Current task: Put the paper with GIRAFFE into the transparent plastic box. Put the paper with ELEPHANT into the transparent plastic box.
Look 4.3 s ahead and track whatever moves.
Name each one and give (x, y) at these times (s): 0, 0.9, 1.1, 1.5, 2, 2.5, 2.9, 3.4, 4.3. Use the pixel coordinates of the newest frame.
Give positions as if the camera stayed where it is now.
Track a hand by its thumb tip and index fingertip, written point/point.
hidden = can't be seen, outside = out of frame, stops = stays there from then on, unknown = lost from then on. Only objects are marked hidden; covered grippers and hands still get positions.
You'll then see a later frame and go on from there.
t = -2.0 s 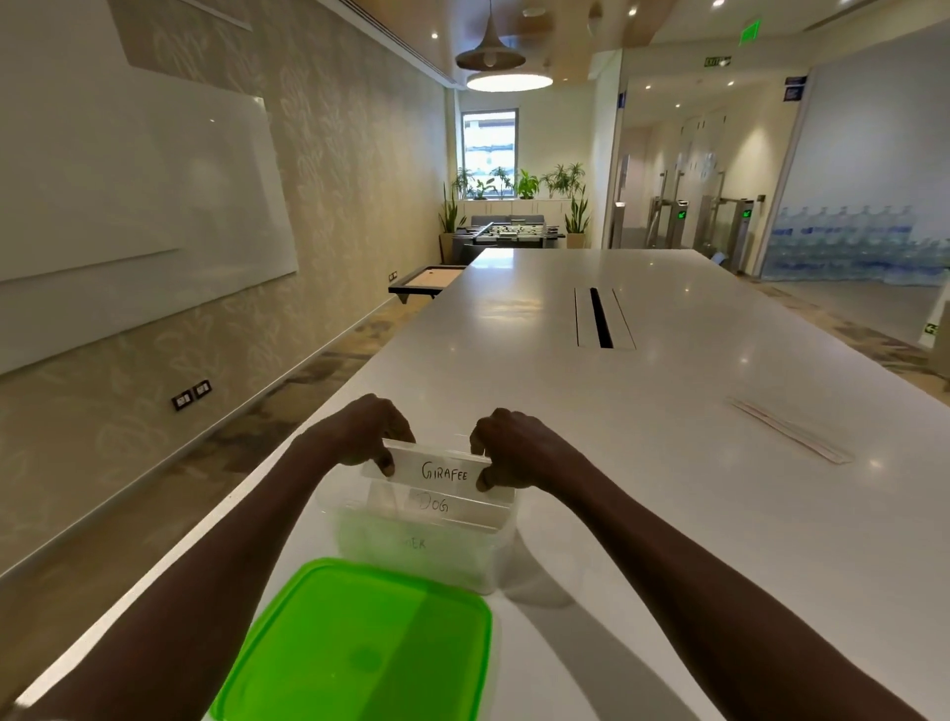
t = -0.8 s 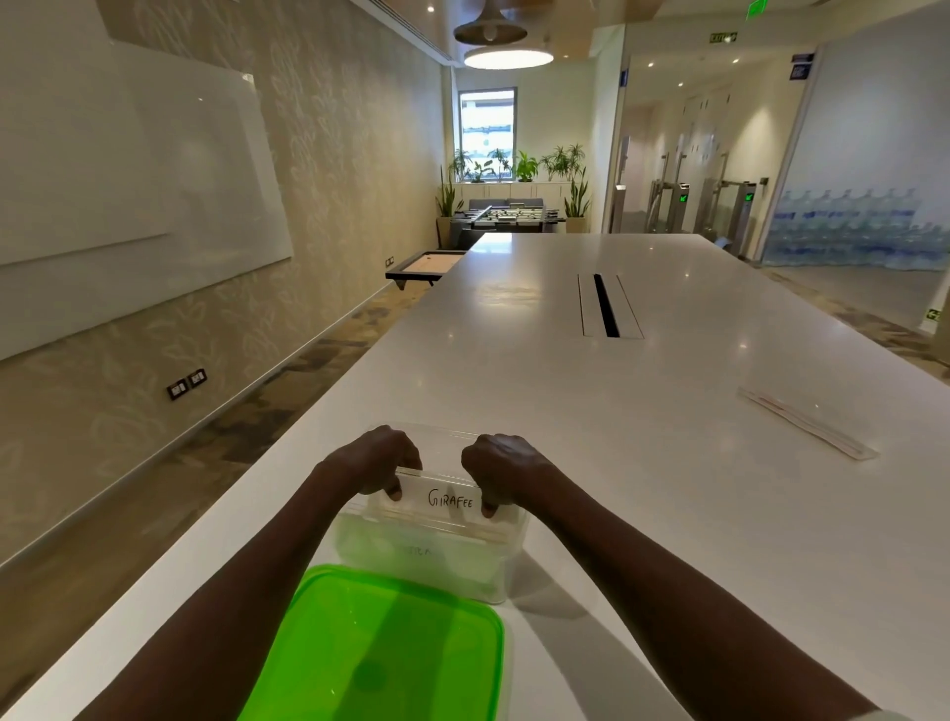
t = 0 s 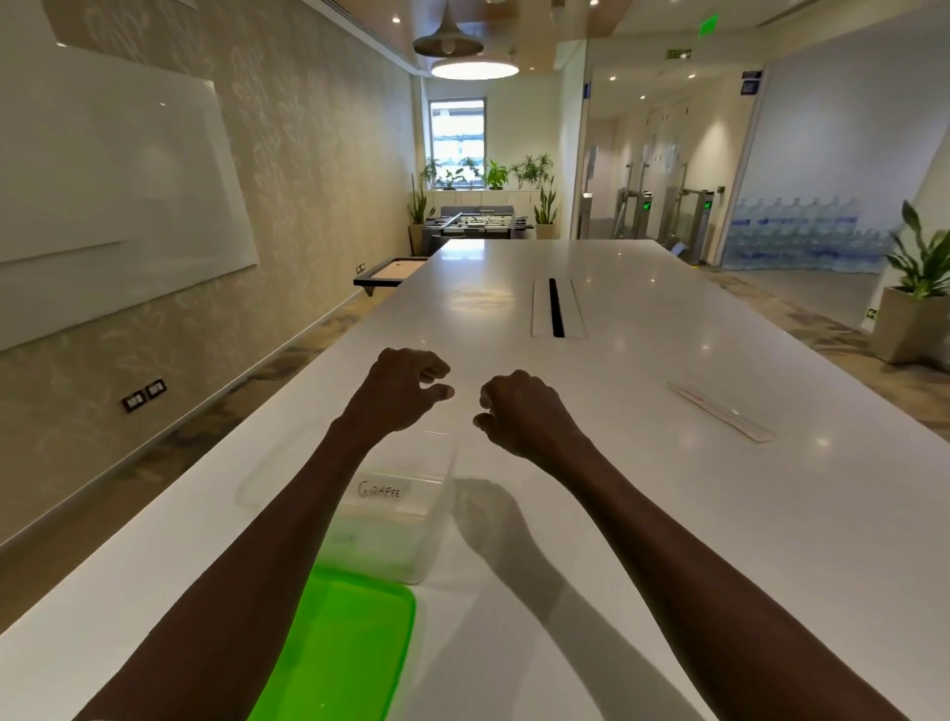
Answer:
ELEPHANT paper label in clear holder: (721, 412) (721, 412) (721, 412) (721, 412) (721, 412) (721, 412) (721, 412) (716, 409) (730, 431)
left hand: (453, 391)/(447, 373) (641, 436)/(630, 426) (652, 436)/(641, 429) (648, 415)/(648, 414) (638, 414)/(648, 404) (646, 404)/(647, 376) (649, 404)/(656, 378) (651, 400)/(660, 379) (656, 409)/(658, 411)
right hand: (479, 415)/(490, 403) (709, 465)/(720, 462) (739, 467)/(747, 464) (763, 469)/(773, 476) (770, 457)/(773, 462) (765, 450)/(765, 452) (764, 447)/(762, 458) (770, 442)/(765, 449) (802, 430)/(823, 446)

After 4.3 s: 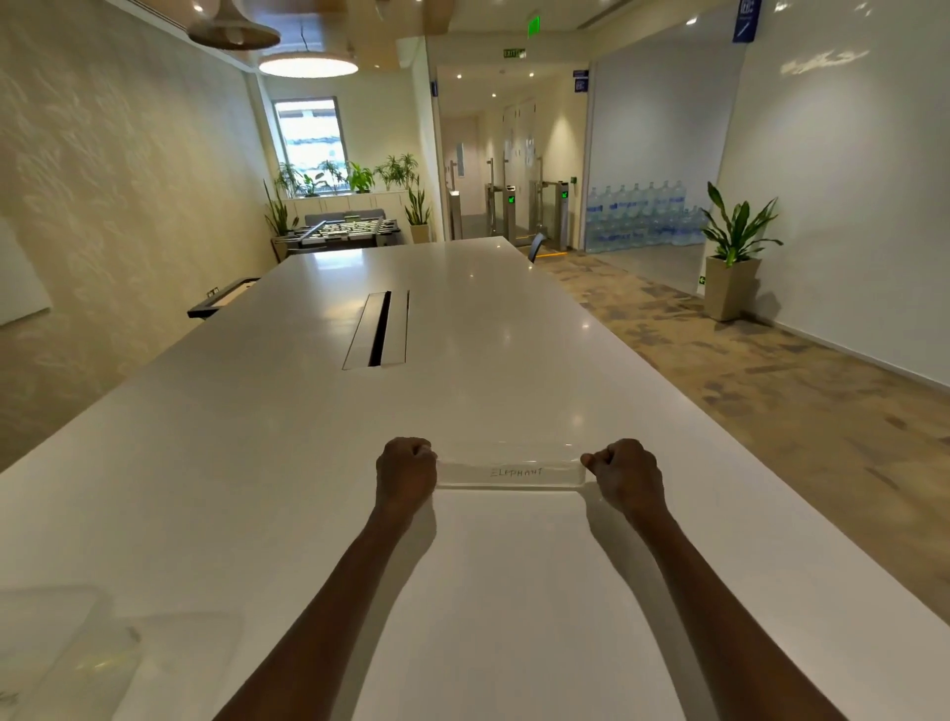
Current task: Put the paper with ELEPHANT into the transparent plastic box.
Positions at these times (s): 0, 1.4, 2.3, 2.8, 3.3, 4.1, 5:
ELEPHANT paper label in clear holder: (511, 473) (502, 503) (474, 494) (275, 513) outside outside outside
left hand: (427, 464)/(421, 470) (452, 533)/(454, 482) (413, 511)/(421, 489) (194, 534)/(226, 484) outside outside outside
right hand: (582, 456)/(600, 474) (562, 505)/(542, 473) (547, 501)/(529, 484) (361, 508)/(350, 473) (10, 625)/(26, 564) outside outside

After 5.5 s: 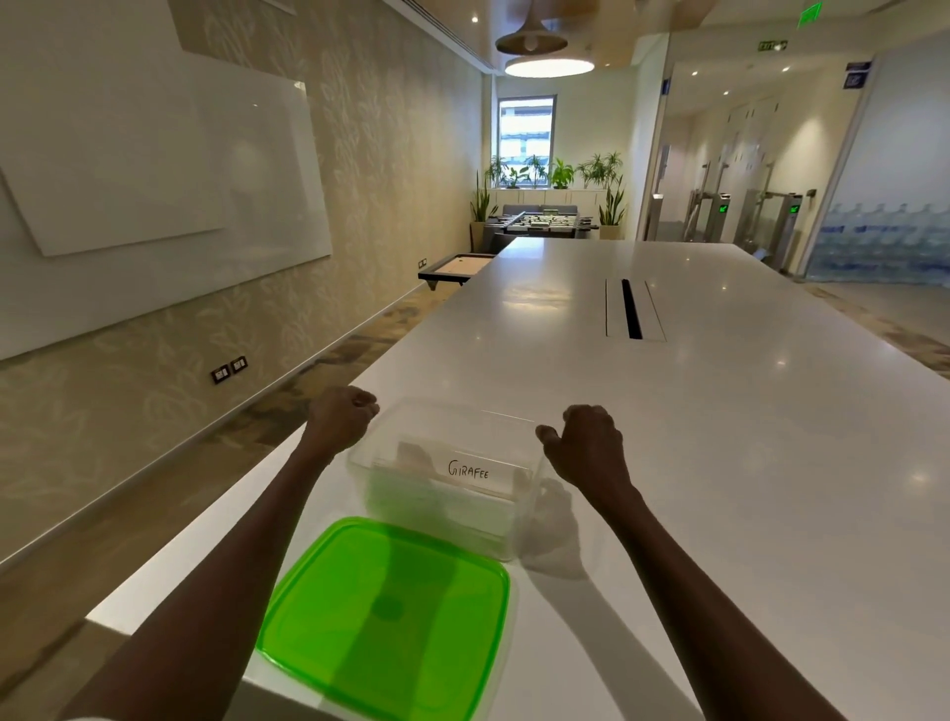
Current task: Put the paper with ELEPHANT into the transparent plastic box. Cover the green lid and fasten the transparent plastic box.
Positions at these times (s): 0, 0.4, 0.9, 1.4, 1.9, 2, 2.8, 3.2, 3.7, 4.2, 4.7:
GIRAFFE paper label in clear holder: (460, 470) (460, 470) (518, 463) (644, 467) (680, 473) stops
ELEPHANT paper label in clear holder: (441, 502) (441, 502) (494, 494) (642, 499) (678, 505) stops
transparent plastic box: (447, 482) (446, 481) (505, 479) (642, 482) (682, 486) (682, 486) (719, 501) stops
green plastic lid: (387, 610) (387, 610) (387, 610) (387, 610) (387, 610) (387, 610) (387, 610) (379, 613) (400, 583) (483, 440) (642, 337)
left hand: (376, 410)/(374, 409) (370, 422)/(368, 434) (426, 418)/(424, 425) (555, 423)/(550, 427) (588, 430)/(582, 432) (587, 431)/(580, 433) (396, 502)/(377, 482) (379, 524)/(355, 508) (399, 488)/(361, 487) (477, 334)/(440, 318) (538, 260)/(550, 283)
right hand: (544, 426)/(562, 437) (535, 457)/(544, 479) (604, 445)/(610, 473) (751, 450)/(754, 480) (788, 461)/(811, 486) (784, 458)/(800, 485) (529, 527)/(550, 530) (493, 571)/(527, 581) (518, 550)/(528, 555) (581, 453)/(598, 449) (784, 350)/(798, 345)

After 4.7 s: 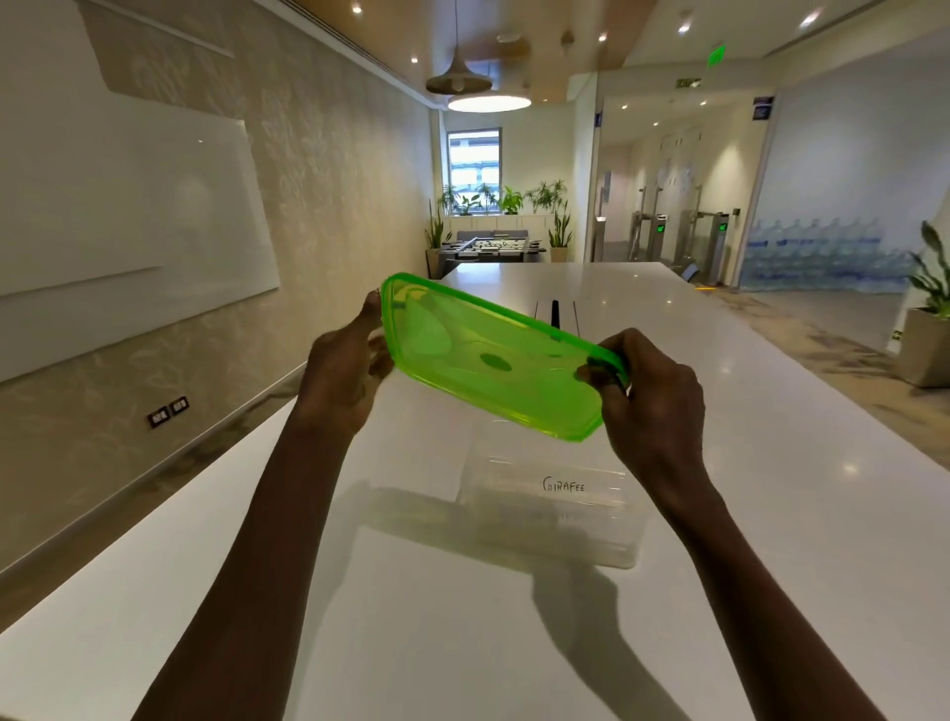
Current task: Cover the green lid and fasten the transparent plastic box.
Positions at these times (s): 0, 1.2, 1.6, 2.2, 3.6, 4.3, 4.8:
green plastic lid: (497, 361) (574, 421) (566, 442) (566, 450) stops
left hand: (381, 298)/(397, 318) (471, 424)/(468, 408) (479, 439)/(471, 440) (471, 444)/(478, 451) (582, 436)/(567, 415) (597, 440)/(594, 425) (487, 423)/(484, 426)
right hand: (591, 369)/(599, 364) (651, 440)/(667, 416) (634, 448)/(645, 452) (643, 460)/(648, 456) (621, 417)/(627, 447) (621, 424)/(627, 452) (545, 415)/(555, 435)

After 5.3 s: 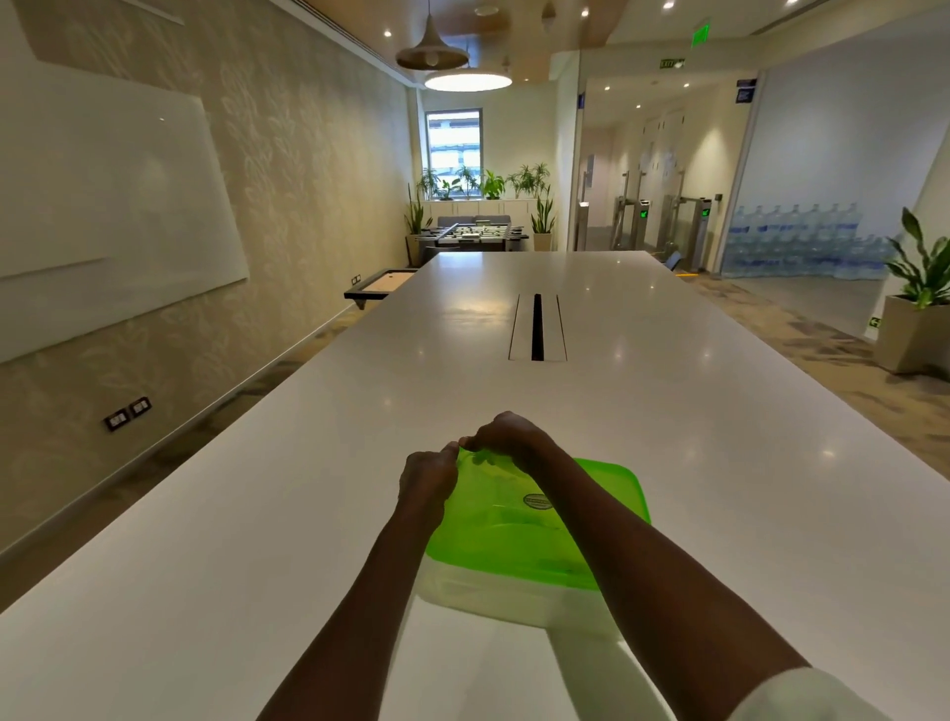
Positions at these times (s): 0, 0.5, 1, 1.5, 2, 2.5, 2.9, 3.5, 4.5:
transparent plastic box: (520, 586) (524, 586) (525, 590) (521, 599) (575, 665) (569, 677) stops
left hand: (457, 441)/(450, 468) (458, 442)/(444, 467) (461, 447)/(447, 470) (466, 452)/(449, 472) (437, 510)/(433, 526) (435, 526)/(422, 543) (435, 522)/(419, 519) (631, 618)/(636, 562) (653, 502)/(648, 482)
right hand: (459, 442)/(478, 458) (454, 452)/(481, 454) (463, 448)/(484, 445) (460, 448)/(482, 442) (424, 566)/(436, 540) (446, 565)/(439, 558) (476, 588)/(476, 559) (654, 596)/(648, 560) (664, 491)/(659, 498)

